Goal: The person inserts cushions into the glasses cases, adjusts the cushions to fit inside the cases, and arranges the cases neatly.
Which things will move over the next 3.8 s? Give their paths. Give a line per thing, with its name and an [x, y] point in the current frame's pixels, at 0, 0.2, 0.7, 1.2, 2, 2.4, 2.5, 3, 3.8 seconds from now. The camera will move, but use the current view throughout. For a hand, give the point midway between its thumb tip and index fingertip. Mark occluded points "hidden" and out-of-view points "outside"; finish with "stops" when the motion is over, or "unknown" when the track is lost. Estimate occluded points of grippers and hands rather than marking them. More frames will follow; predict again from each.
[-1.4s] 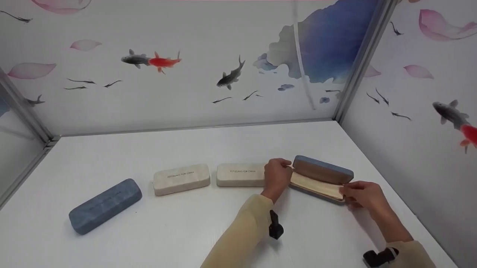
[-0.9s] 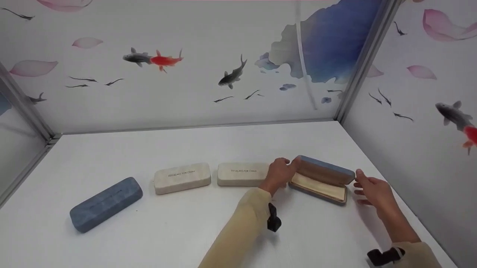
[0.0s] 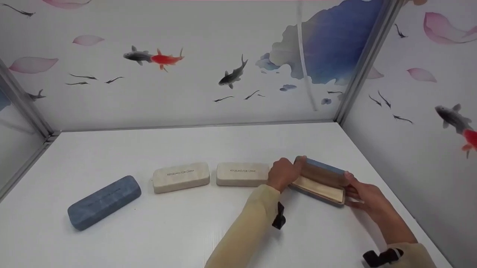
left hand: [299, 163] [301, 164] [300, 165] [299, 168] [297, 172] [297, 174] [296, 173] [293, 174] unknown
right hand: [349, 179] [347, 179] [345, 181] [345, 185] [343, 190] [343, 192] stops

